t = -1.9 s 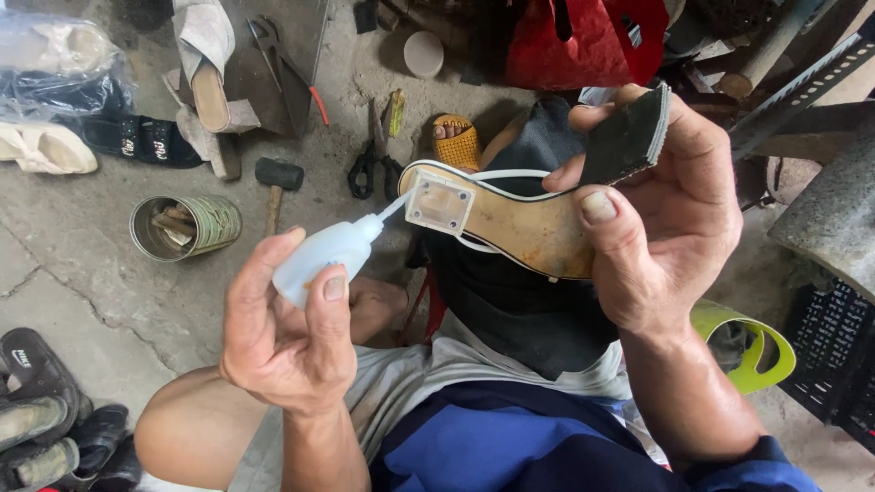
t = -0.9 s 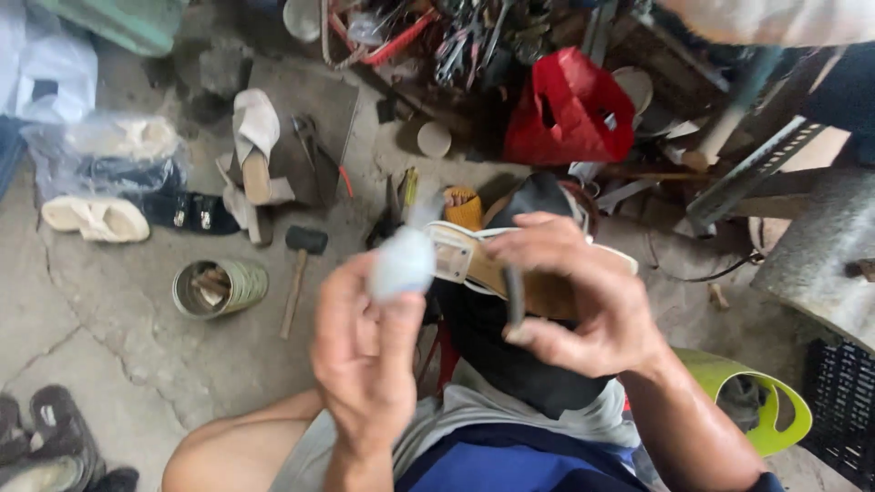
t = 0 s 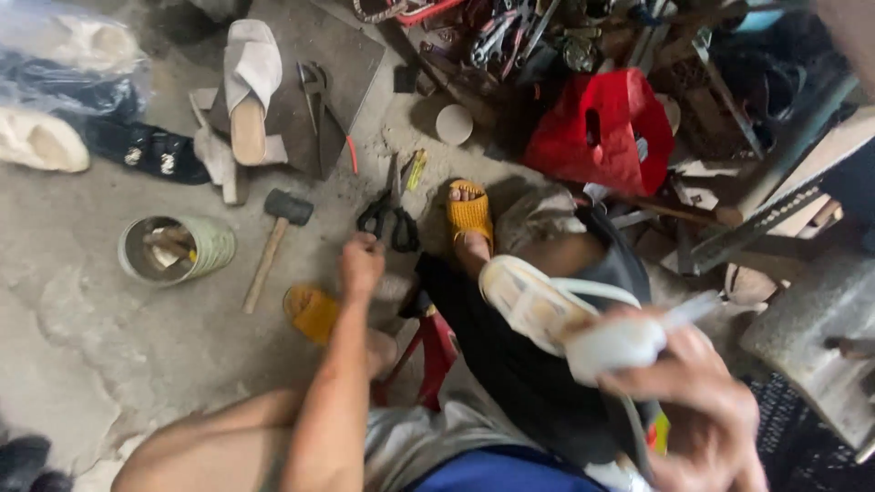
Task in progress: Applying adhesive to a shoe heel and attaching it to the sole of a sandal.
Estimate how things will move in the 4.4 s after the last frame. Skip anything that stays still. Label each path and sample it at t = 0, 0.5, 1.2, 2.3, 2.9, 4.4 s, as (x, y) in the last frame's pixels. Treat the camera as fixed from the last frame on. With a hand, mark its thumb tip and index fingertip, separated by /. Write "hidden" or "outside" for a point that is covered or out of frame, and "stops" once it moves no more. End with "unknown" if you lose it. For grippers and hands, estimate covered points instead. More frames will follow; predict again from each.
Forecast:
white glue bottle: (618, 347) (626, 375) (573, 382) (587, 407) (582, 387) (615, 355)
white strappy sandal with clear heel: (558, 314) (564, 340) (644, 368) (663, 385) (648, 369) (662, 366)
black rubber heel piece: (633, 426) (606, 437) (570, 451) (584, 478) (577, 457) (617, 434)
black-handled scissors: (390, 212) (394, 228) (404, 368) (435, 349) (412, 354) (350, 161)
left hand: (376, 241)/(375, 243) (400, 248)/(385, 242) (381, 440)/(375, 382) (415, 434)/(410, 372) (420, 418)/(419, 373) (574, 391)/(560, 332)
right hand: (635, 435)/(606, 387) (606, 374)/(594, 355) (585, 484)/(563, 419) outside/(569, 441) (594, 485)/(566, 422) (630, 476)/(597, 390)

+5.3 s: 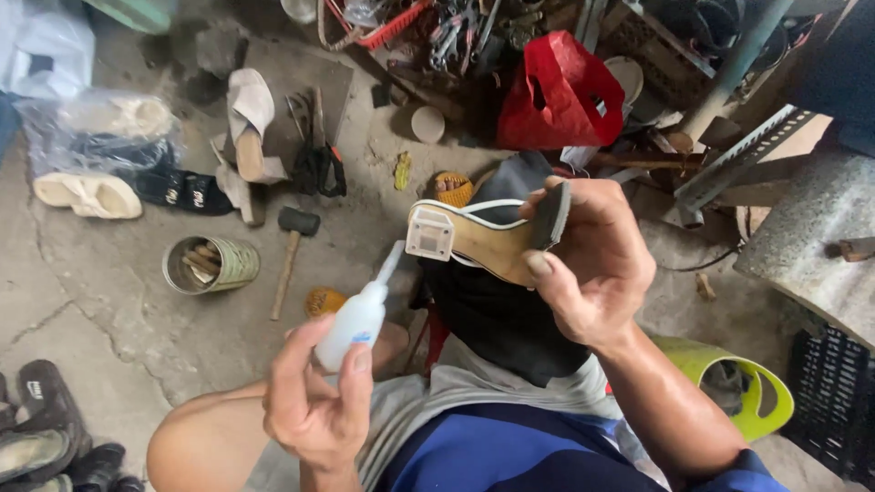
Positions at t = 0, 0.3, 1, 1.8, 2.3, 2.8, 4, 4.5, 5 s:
white glue bottle: (354, 324) (380, 305) (388, 280) (385, 274) (386, 275) (371, 268) (355, 270) (353, 286) (355, 277)
black rubber heel piece: (550, 217) (564, 210) (566, 198) (571, 193) (573, 194) (579, 191) (586, 186) stops
left hand: (355, 351)/(319, 326) (376, 322)/(355, 295) (386, 296)/(360, 270) (384, 290)/(360, 265) (381, 292)/(360, 267) (367, 284)/(345, 260) (350, 285)/(328, 263) (345, 302)/(323, 281) (348, 293)/(329, 270)
right hand: (534, 254)/(555, 191) (545, 250)/(572, 183) (547, 241)/(577, 171) (551, 235)/(578, 164) (554, 232)/(579, 167) (561, 228)/(586, 166) (565, 222)/(593, 162) (568, 222)/(601, 160) (570, 222)/(603, 161)

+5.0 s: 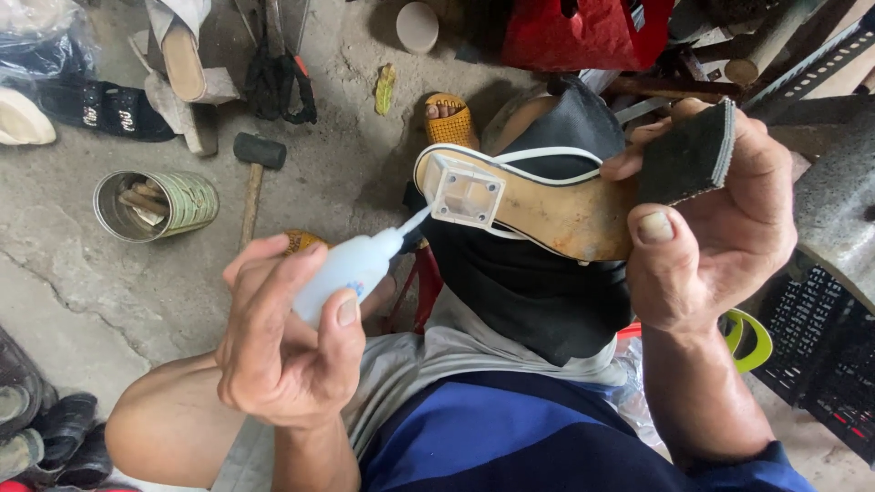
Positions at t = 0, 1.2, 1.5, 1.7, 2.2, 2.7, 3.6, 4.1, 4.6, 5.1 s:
white glue bottle: (347, 273) (393, 296) (380, 293) (381, 292) (372, 291) (354, 289) (411, 254) (406, 272) (401, 290) (383, 288)
black rubber heel piece: (686, 154) (684, 157) (684, 157) (684, 160) (685, 155) (685, 154) (679, 159) (678, 159) (682, 157) (728, 114)
left hand: (339, 298)/(309, 263) (395, 318)/(360, 287) (379, 318)/(341, 288) (381, 316)/(345, 288) (364, 317)/(330, 287) (346, 313)/(310, 284) (413, 277)/(375, 242) (404, 295)/(373, 261) (398, 307)/(367, 275) (378, 314)/(342, 276)
right hand: (650, 208)/(710, 119) (648, 214)/(691, 124) (649, 215)/(692, 121) (648, 215)/(698, 126) (651, 214)/(704, 120) (651, 214)/(705, 122) (643, 216)/(694, 118) (643, 217)/(696, 117) (645, 215)/(697, 119) (707, 175)/(712, 89)

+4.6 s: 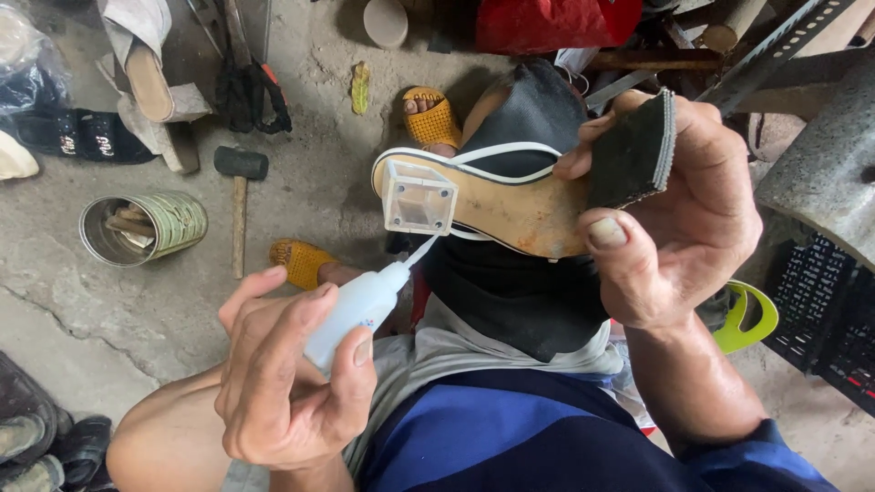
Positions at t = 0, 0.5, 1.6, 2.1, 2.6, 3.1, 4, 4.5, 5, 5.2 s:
white glue bottle: (358, 310) (340, 311) (364, 267) (360, 302) (357, 303) (318, 314) (281, 293) (284, 277) (283, 315) (297, 292)
black rubber heel piece: (633, 150) (679, 101) (743, 76) (740, 77) (742, 78) (745, 80) (738, 83) (736, 79) (734, 85) (731, 85)
left hand: (357, 329)/(322, 298) (334, 338)/(295, 303) (354, 288)/(322, 255) (349, 326)/(317, 289) (350, 326)/(316, 288) (311, 341)/(274, 305) (271, 318)/(237, 282) (276, 300)/(240, 265) (275, 340)/(239, 304) (286, 324)/(251, 284)
right hand: (599, 216)/(647, 108) (659, 169)/(664, 73) (740, 130)/(700, 64) (735, 132)/(702, 67) (736, 136)/(704, 45) (736, 140)/(706, 53) (726, 138)/(703, 61) (726, 136)/(706, 69) (722, 143)/(697, 69) (717, 145)/(695, 84)

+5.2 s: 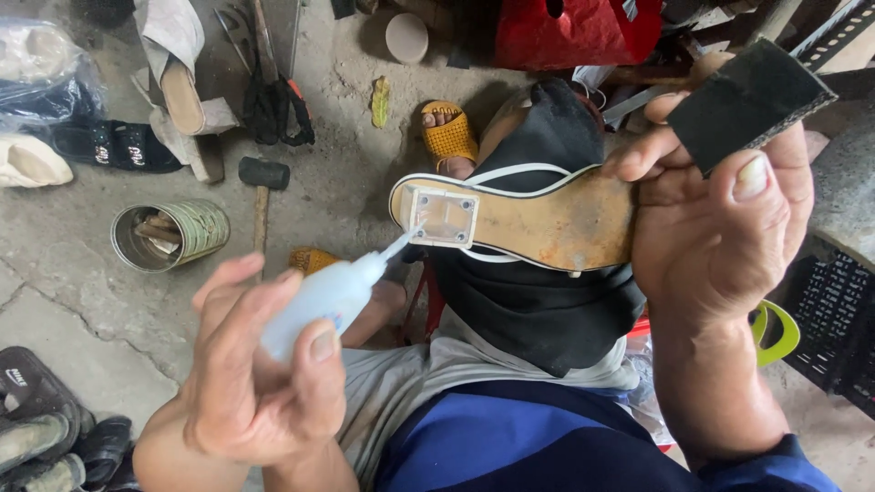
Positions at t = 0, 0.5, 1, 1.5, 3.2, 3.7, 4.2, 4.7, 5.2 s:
white glue bottle: (325, 299) (356, 267) (343, 268) (315, 297) (227, 68) stops
white strappy sandal with clear heel: (517, 220) (515, 219) (516, 218) (516, 219) hidden (462, 225) outside outside outside
black rubber heel piece: (749, 105) (745, 107) (750, 104) (748, 108) hidden (600, 160) (482, 345) (448, 451) (456, 448)
left hand: (313, 330)/(281, 291) (350, 292)/(320, 255) (330, 293)/(300, 259) (303, 322)/(273, 288) (242, 81)/(219, 81) (396, 268)/(411, 147) outside/(275, 391) outside outside
right hand: (736, 163)/(713, 103) (730, 164)/(710, 95) (734, 162)/(717, 81) (736, 162)/(712, 96) unknown

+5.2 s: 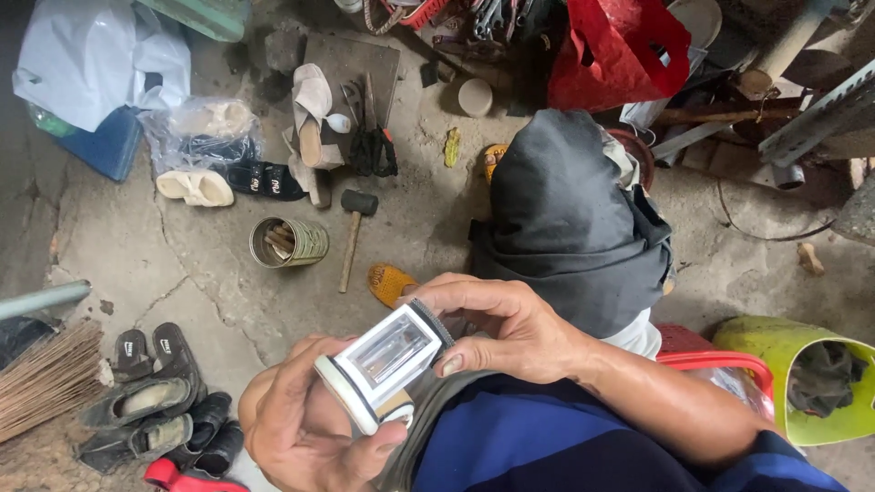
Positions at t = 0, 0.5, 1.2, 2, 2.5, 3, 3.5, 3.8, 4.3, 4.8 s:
white strappy sandal with clear heel: (375, 387) (378, 381) (374, 361) (381, 351) (392, 363) (365, 354) (368, 326) (332, 327) (294, 388) (332, 410)
black rubber heel piece: (433, 321) (434, 318) (426, 303) (433, 300) (432, 326) (426, 315) (425, 294) (402, 367) (401, 379) (416, 388)
left hand: (396, 429)/(341, 343) (399, 416)/(355, 356) (394, 395)/(329, 319) (401, 384)/(337, 315) (437, 406)/(374, 353) (423, 388)/(414, 371) (420, 384)/(387, 359) (358, 401)/(401, 333) (389, 395)/(374, 312) (411, 400)/(373, 331)
right hand: (443, 368)/(409, 306) (442, 365)/(409, 304) (433, 351)/(413, 288) (449, 319)/(433, 285) (468, 339)/(433, 319) (490, 449)/(434, 291) (423, 382)/(429, 289) (429, 406)/(417, 375) (448, 427)/(420, 343) (425, 417)/(395, 305)

